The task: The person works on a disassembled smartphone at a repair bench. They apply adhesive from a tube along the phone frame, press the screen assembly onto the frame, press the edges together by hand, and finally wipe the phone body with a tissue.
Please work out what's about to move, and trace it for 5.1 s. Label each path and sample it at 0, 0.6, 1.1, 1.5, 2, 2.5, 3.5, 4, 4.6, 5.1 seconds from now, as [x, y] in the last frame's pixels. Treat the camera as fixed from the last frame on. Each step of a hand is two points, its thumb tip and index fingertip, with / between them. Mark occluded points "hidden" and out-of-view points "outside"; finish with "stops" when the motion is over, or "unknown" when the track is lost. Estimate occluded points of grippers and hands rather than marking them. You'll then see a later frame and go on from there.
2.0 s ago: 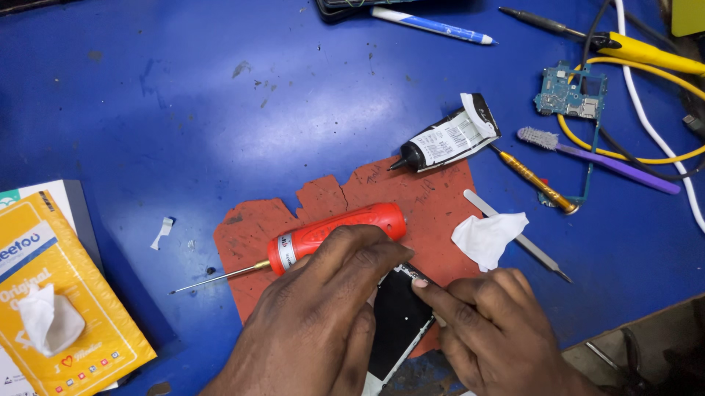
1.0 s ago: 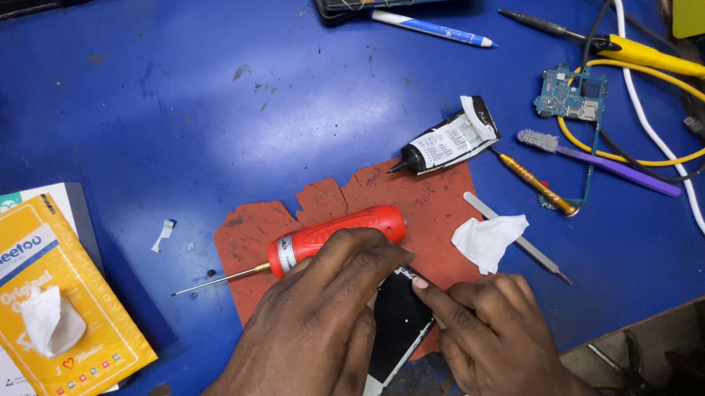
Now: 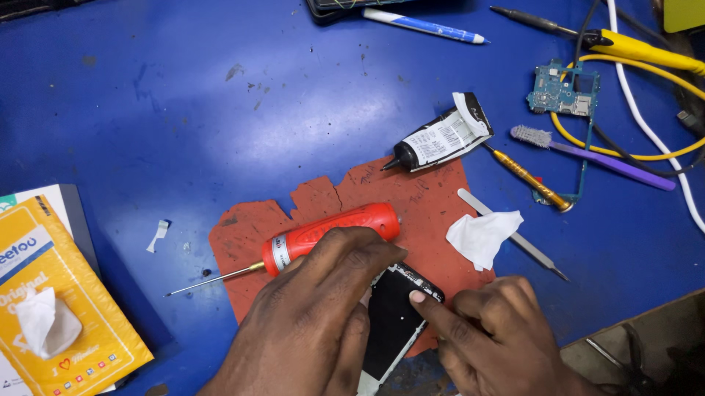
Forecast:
black smartphone with printed screen film: [391, 321] [395, 324] [388, 309] [384, 308] [387, 305] [388, 304] [399, 318] [432, 304] [425, 327] [401, 359]
left hand: [353, 316]/[390, 252] [371, 323]/[376, 261] [387, 357]/[357, 305] [395, 369]/[369, 314] [402, 369]/[379, 315] [403, 364]/[380, 313] [404, 371]/[393, 336] outside/[374, 376] [359, 395]/[349, 366] outside
right hand: [444, 332]/[421, 302] [451, 315]/[443, 297] [459, 300]/[452, 281] [472, 300]/[463, 282] [477, 301]/[469, 284] [477, 303]/[468, 284] [424, 318]/[425, 248] [459, 308]/[447, 282] [471, 299]/[458, 273] [446, 331]/[436, 299]

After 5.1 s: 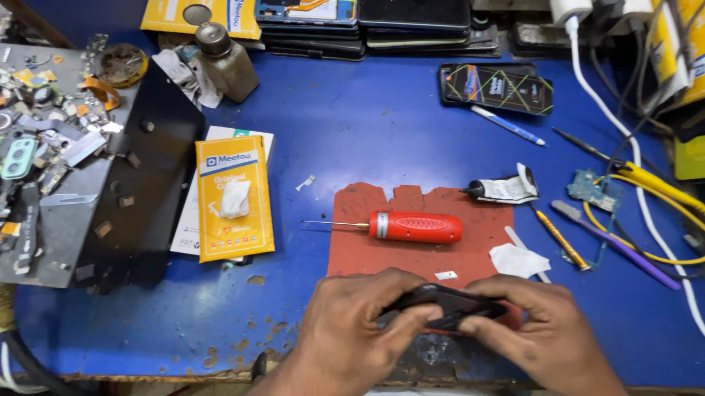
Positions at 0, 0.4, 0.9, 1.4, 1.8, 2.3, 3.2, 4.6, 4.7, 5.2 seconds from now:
black smartphone with printed screen film: [443, 307] [445, 282] [445, 285] [442, 284] [437, 284] [448, 289] [442, 276] [433, 296] [430, 300] [425, 303]
left hand: [433, 313]/[422, 291] [441, 299]/[440, 271] [434, 296]/[438, 269] [434, 297]/[436, 271] [430, 294]/[433, 271] [440, 301]/[440, 273] [420, 290]/[423, 266] [396, 292]/[380, 293] [399, 295]/[379, 295] [396, 289]/[393, 281]
right hand: [473, 324]/[471, 297] [452, 301]/[447, 282] [467, 294]/[460, 270] [471, 294]/[459, 273] [466, 292]/[455, 270] [465, 301]/[468, 270] [476, 290]/[467, 264] [479, 322]/[464, 262] [475, 329]/[450, 269] [461, 335]/[438, 277]

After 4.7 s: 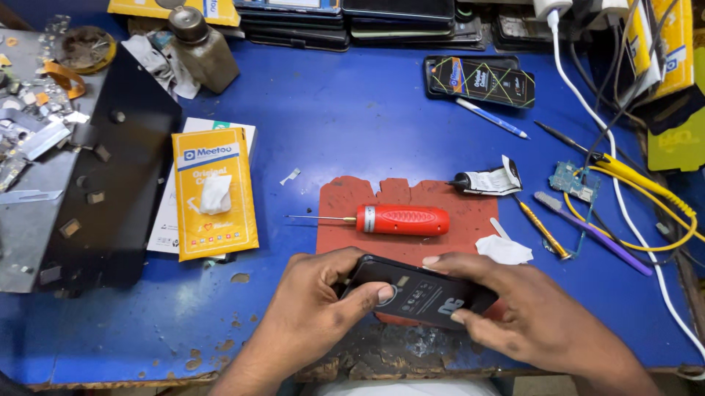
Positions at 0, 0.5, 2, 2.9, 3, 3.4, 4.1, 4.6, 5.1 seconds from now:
black smartphone with printed screen film: [419, 293] [414, 296] [406, 277] [412, 278] [421, 284] [413, 273] [408, 297] stops
left hand: [388, 289]/[368, 289] [386, 282]/[381, 275] [380, 260]/[382, 237] [391, 291]/[398, 257] [400, 301]/[410, 270] [406, 280]/[406, 257] [403, 266]/[404, 254] stops
right hand: [463, 320]/[438, 262] [449, 327]/[426, 270] [426, 318]/[441, 249] [443, 303]/[448, 243] [444, 299]/[439, 258] [435, 280]/[430, 256] [435, 268]/[427, 247] stops

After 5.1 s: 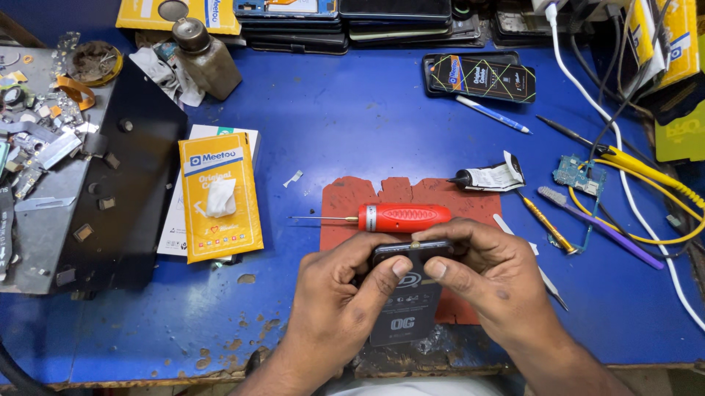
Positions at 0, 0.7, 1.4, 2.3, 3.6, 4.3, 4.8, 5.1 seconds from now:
black smartphone with printed screen film: [408, 293] [411, 275] [385, 263] [388, 275] [387, 275] [376, 259] [382, 269] [416, 282]
left hand: [403, 263]/[404, 252] [406, 279]/[403, 259] [361, 242]/[359, 223] [361, 256]/[361, 243] [362, 254]/[362, 243] [350, 239]/[351, 229] [336, 267]/[332, 245] [358, 289]/[358, 251]
right hand: [435, 267]/[426, 244] [438, 278]/[429, 253] [421, 289]/[403, 250] [422, 310]/[419, 250] [426, 306]/[430, 236] [441, 280]/[420, 268] [446, 293]/[443, 267] [471, 299]/[471, 270]

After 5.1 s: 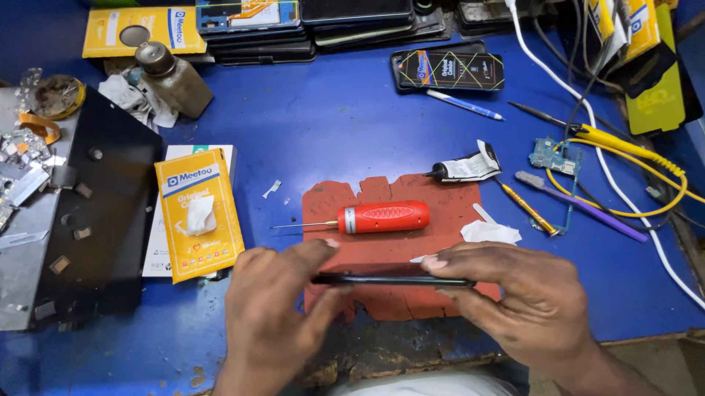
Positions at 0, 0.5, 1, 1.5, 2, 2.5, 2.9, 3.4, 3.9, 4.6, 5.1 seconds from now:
black smartphone with printed screen film: [393, 279] [408, 256] [394, 256] [395, 261] [408, 277] [404, 275] [406, 279] [448, 272] [427, 284] [418, 286] [418, 286]
black and white adhesive tube: [467, 166] [467, 166] [467, 166] [467, 166] [467, 166] [467, 166] [467, 166] [467, 166] [467, 166] [466, 169] [441, 253]
small black adhesive cap with pin: hidden hidden hidden hidden hidden hidden hidden hidden [315, 259] [346, 254] [405, 255]
left hand: [339, 292]/[334, 255] [395, 270]/[391, 249] [380, 262]/[382, 244] [391, 270]/[384, 252] [392, 284]/[387, 265] [395, 284]/[389, 266] [398, 289]/[389, 270] [350, 296]/[347, 259] [300, 279]/[298, 256] [345, 263]/[340, 249] [399, 260]/[398, 249]
right hand: [449, 291]/[444, 262] [435, 253]/[436, 228] [432, 257]/[427, 233] [428, 270]/[425, 247] [432, 283]/[423, 260] [435, 280]/[422, 263] [429, 287]/[420, 263] [495, 268]/[503, 241] [466, 271]/[468, 237] [452, 191]/[438, 155] [438, 274]/[431, 223]

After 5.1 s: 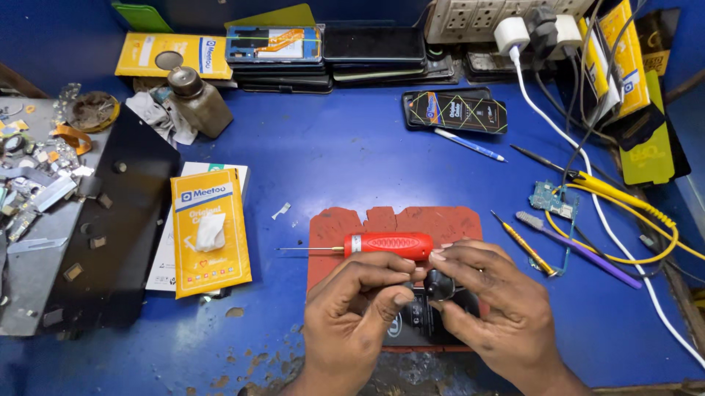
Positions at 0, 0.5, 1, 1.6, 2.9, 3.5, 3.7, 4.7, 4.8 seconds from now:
black smartphone with printed screen film: [421, 316] [421, 316] [421, 316] [426, 316] [389, 216] [381, 226] [378, 221] [381, 228] [381, 227]
black and white adhesive tube: [444, 286] [443, 288] [436, 287] [510, 235] stops
small black adhesive cap with pin: [409, 286] [411, 291] [435, 255] [460, 217] hidden hidden hidden hidden hidden
left hand: [406, 291]/[405, 280] [410, 295]/[407, 287] [421, 306]/[407, 271] [392, 322]/[393, 266] [359, 211]/[359, 191] [356, 223]/[355, 203] [358, 213]/[356, 197] [362, 213]/[363, 196] [362, 213]/[363, 196]
right hand: [441, 307]/[437, 256] [438, 310]/[434, 258] [441, 300]/[438, 254] [457, 302]/[454, 268] [425, 231]/[416, 212] [427, 244]/[416, 224] [419, 243]/[411, 221] [413, 252]/[406, 208] [413, 252]/[406, 208]

